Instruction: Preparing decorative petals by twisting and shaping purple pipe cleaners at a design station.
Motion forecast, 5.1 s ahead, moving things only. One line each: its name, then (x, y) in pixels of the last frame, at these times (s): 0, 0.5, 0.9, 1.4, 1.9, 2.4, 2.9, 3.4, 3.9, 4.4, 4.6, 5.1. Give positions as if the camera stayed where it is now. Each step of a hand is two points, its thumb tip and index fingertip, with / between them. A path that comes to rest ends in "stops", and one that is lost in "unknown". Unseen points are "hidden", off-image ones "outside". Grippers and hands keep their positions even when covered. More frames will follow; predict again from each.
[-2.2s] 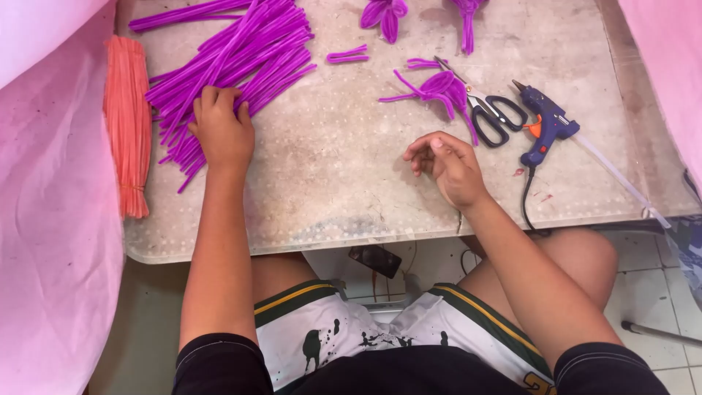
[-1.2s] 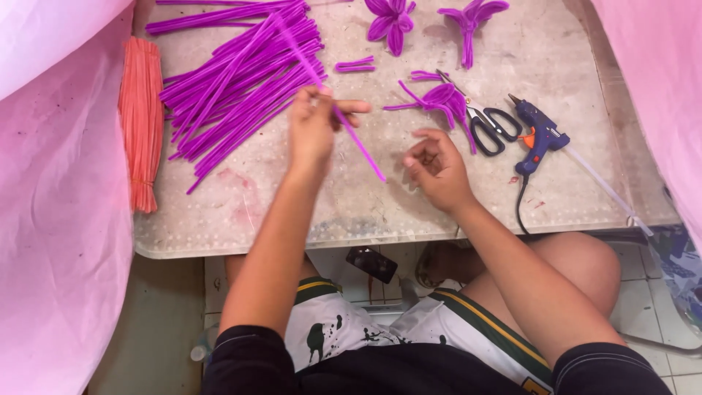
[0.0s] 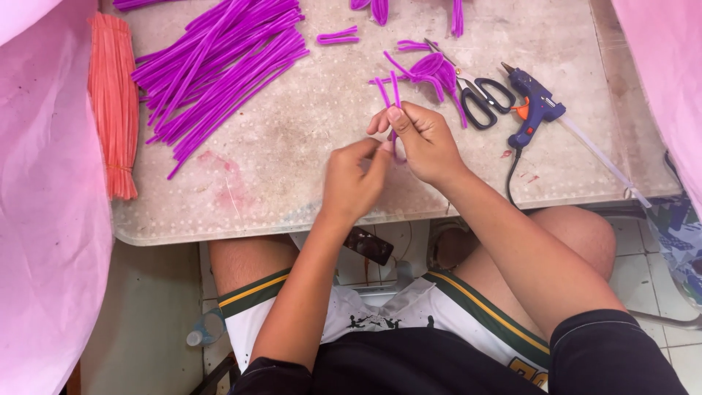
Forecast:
long purple pipe cleaner: (393, 123) (377, 146) (378, 154) (315, 103) (384, 142) (368, 142) (341, 148) (335, 158) (350, 159) (378, 188) (374, 188) (377, 169)
bunch of short folded purple pipe cleaners: (338, 36) (338, 36) (338, 36) (338, 36) (338, 36) (338, 36) (338, 36) (342, 62) (347, 92) (395, 146) (393, 153) (406, 125)
left hand: (390, 147)/(397, 155) (374, 127)/(386, 118) (373, 120)/(380, 118) (287, 64)/(295, 64) (375, 103)/(382, 103) (353, 107)/(361, 105) (323, 112)/(332, 110) (319, 120)/(329, 118) (339, 124)/(348, 121) (387, 155)/(394, 155) (386, 158)/(393, 159) (374, 135)/(381, 134)
right hand: (391, 107)/(377, 133) (374, 144)/(376, 175) (370, 142)/(374, 169) (386, 178)/(393, 196) (389, 162)/(379, 157) (383, 169)/(374, 164) (352, 254)/(350, 254) (327, 57)/(322, 41) (338, 78)/(329, 69) (400, 130)/(389, 112) (387, 145)/(375, 137) (406, 126)/(410, 123)

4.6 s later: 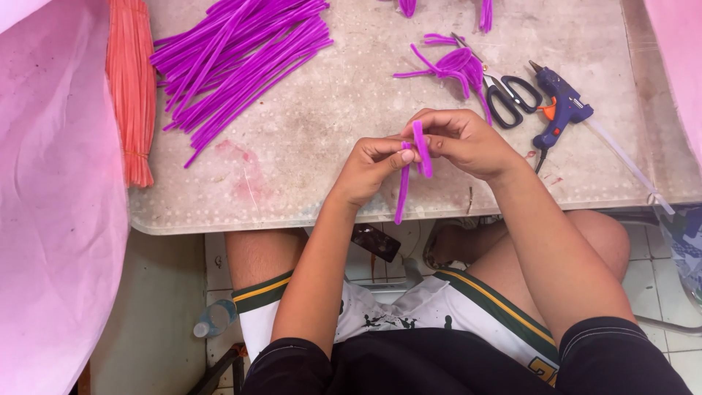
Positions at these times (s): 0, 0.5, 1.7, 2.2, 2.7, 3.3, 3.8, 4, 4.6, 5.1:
long purple pipe cleaner: (404, 184) (403, 166) (414, 175) (397, 161) (400, 162) (379, 124) (365, 127) (374, 135) (388, 140) (388, 139)
bunch of short folded purple pipe cleaners: (422, 149) (437, 122) (434, 137) (431, 136) (422, 143) (412, 142) (421, 163) (424, 179) (429, 188) (430, 188)
short folded purple pipe cleaner: (440, 41) (440, 41) (440, 41) (440, 41) (440, 41) (440, 41) (440, 41) (440, 41) (426, 41) (403, 71)
left hand: (417, 155)/(425, 155) (403, 131)/(410, 129) (422, 144)/(425, 138) (395, 123)/(401, 114) (390, 119)/(397, 111) (353, 109)/(359, 102) (327, 103)/(339, 100) (343, 108)/(353, 104) (363, 110)/(370, 107) (363, 110)/(370, 106)
right hand: (418, 141)/(405, 133) (438, 122)/(442, 119) (435, 137)/(430, 136) (427, 134)/(429, 134) (418, 142)/(420, 145) (400, 148)/(404, 148) (432, 106)/(432, 112) (439, 73)/(441, 58) (422, 75)/(437, 57) (413, 85)/(414, 74)

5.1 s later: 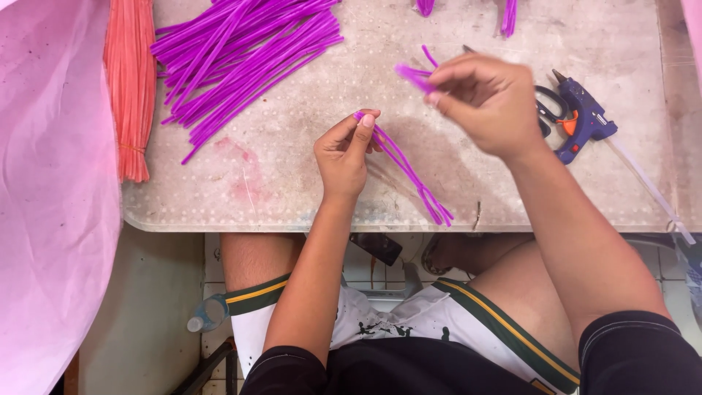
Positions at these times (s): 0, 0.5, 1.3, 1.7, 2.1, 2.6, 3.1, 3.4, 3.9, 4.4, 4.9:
long purple pipe cleaner: (395, 151) (403, 161) (388, 152) (368, 139) (353, 136) (354, 135) (363, 127) (362, 129) (390, 129) (389, 130) (393, 134)
bunch of short folded purple pipe cleaners: (435, 207) (437, 212) (426, 215) (423, 202) (411, 170) hidden hidden hidden hidden (407, 180) (430, 188)
short folded purple pipe cleaner: (416, 78) (402, 136) (396, 154) (396, 153) (407, 166) hidden hidden hidden hidden hidden hidden
left hand: (370, 119)/(378, 114) (383, 118)/(386, 110) (369, 118)/(374, 111) (342, 116)/(348, 106) (311, 113)/(318, 105) (309, 112)/(315, 101) (410, 147)/(405, 142) (415, 147)/(409, 146) (429, 152)/(431, 152) (408, 151)/(404, 146) (418, 157)/(416, 151)
right hand: (425, 96)/(427, 85) (403, 139)/(408, 120) (390, 158)/(397, 155) (390, 157)/(393, 146) (391, 174)/(397, 171) (401, 158)/(411, 176) (415, 152)/(427, 153) (415, 151)/(427, 149) (428, 158)/(424, 182) (404, 162)/(403, 152) (415, 165)/(412, 176)

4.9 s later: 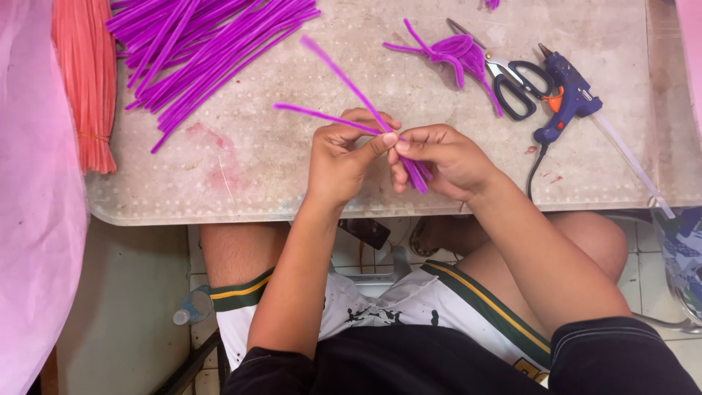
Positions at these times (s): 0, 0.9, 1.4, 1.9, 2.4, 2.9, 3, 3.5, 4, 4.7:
long purple pipe cleaner: (373, 114) (399, 130) (395, 129) (392, 133) (391, 131) (402, 128) (400, 129) (391, 120) (372, 113) (371, 123)
bunch of short folded purple pipe cleaners: (414, 171) (403, 175) (401, 175) (399, 176) (403, 174) (409, 167) (407, 167) (400, 159) (406, 150) (415, 155)
left hand: (401, 138)/(397, 132) (396, 139)/(400, 131) (393, 143)/(398, 132) (388, 154)/(394, 147) (395, 146)/(395, 138) (401, 148)/(400, 143) (404, 147)/(402, 143) (394, 138)/(395, 137) (394, 118)/(395, 115) (394, 138)/(397, 133)
right hand: (398, 147)/(394, 159) (397, 156)/(401, 150) (401, 159)/(402, 153) (402, 156)/(400, 151) (399, 160)/(396, 152) (404, 150)/(403, 145) (402, 151)/(401, 145) (411, 148)/(406, 143) (410, 135)/(406, 142) (417, 122)/(419, 143)

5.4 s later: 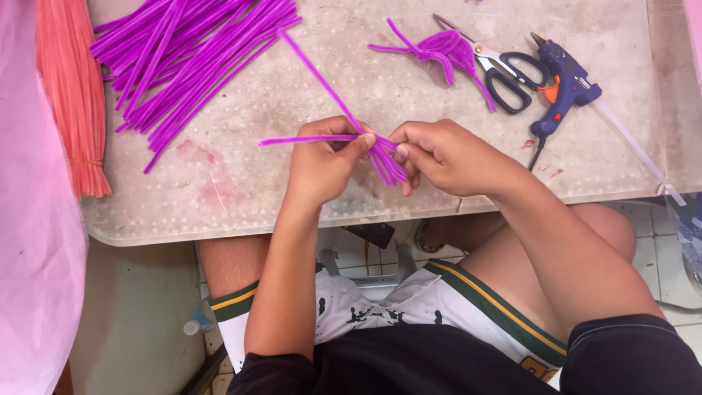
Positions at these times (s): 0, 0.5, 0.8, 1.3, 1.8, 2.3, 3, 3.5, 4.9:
long purple pipe cleaner: (353, 123) (344, 126) (358, 127) (356, 127) (361, 133) (335, 113) (349, 117) (350, 124) (349, 144)
bunch of short folded purple pipe cleaners: (385, 163) (374, 167) (379, 173) (391, 163) (401, 150) (396, 153) (395, 158) (405, 152) (421, 158)
left hand: (373, 135)/(376, 132) (363, 138)/(364, 133) (379, 142)/(379, 134) (382, 131)/(377, 126) (295, 116)/(290, 103) (373, 155)/(379, 159) (387, 167)/(385, 162) (374, 163)/(383, 158) (393, 177)/(410, 156)
right hand: (400, 149)/(392, 167) (392, 165)/(366, 163) (379, 165)/(371, 164) (390, 146)/(386, 162) (400, 151)/(407, 170) (404, 153)/(410, 174) (411, 172)/(394, 144) (420, 154)/(402, 145) (425, 159)/(422, 153)

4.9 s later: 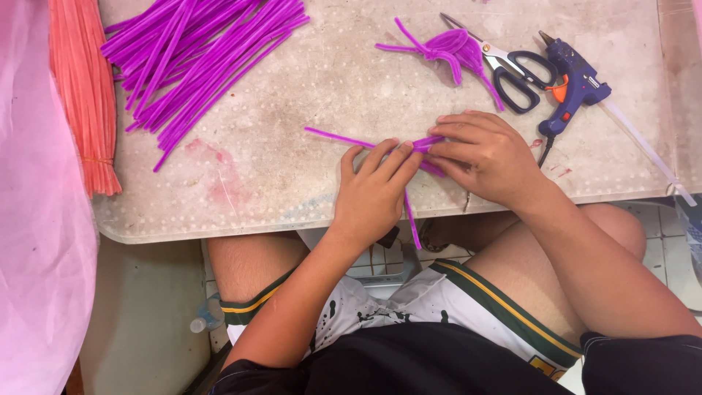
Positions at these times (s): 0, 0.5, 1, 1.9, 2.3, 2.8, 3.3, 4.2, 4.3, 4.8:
long purple pipe cleaner: (356, 143) (356, 143) (355, 143) (365, 148) (362, 139) (333, 138) (377, 128) (374, 165) (375, 165) (369, 114)
bunch of short folded purple pipe cleaners: (429, 157) (425, 167) (421, 163) (415, 168) (408, 184) (404, 150) (397, 142) (393, 143) (394, 142) hidden
left hand: (400, 176)/(418, 155) (400, 177)/(416, 155) (398, 174)/(412, 161) (395, 181)/(408, 164) (392, 178)/(397, 144) (389, 150)/(390, 143) (379, 155)/(390, 150) (382, 150)/(384, 149) (383, 149)/(386, 148) (395, 155)/(400, 148)
right hand: (432, 158)/(430, 151) (426, 169)/(425, 158) (415, 151)/(416, 148) (407, 154)/(406, 152) (402, 185)/(404, 147) (414, 157)/(404, 141) (409, 156)/(399, 144) (415, 152)/(396, 146) (414, 153)/(395, 147) (394, 173)/(395, 150)

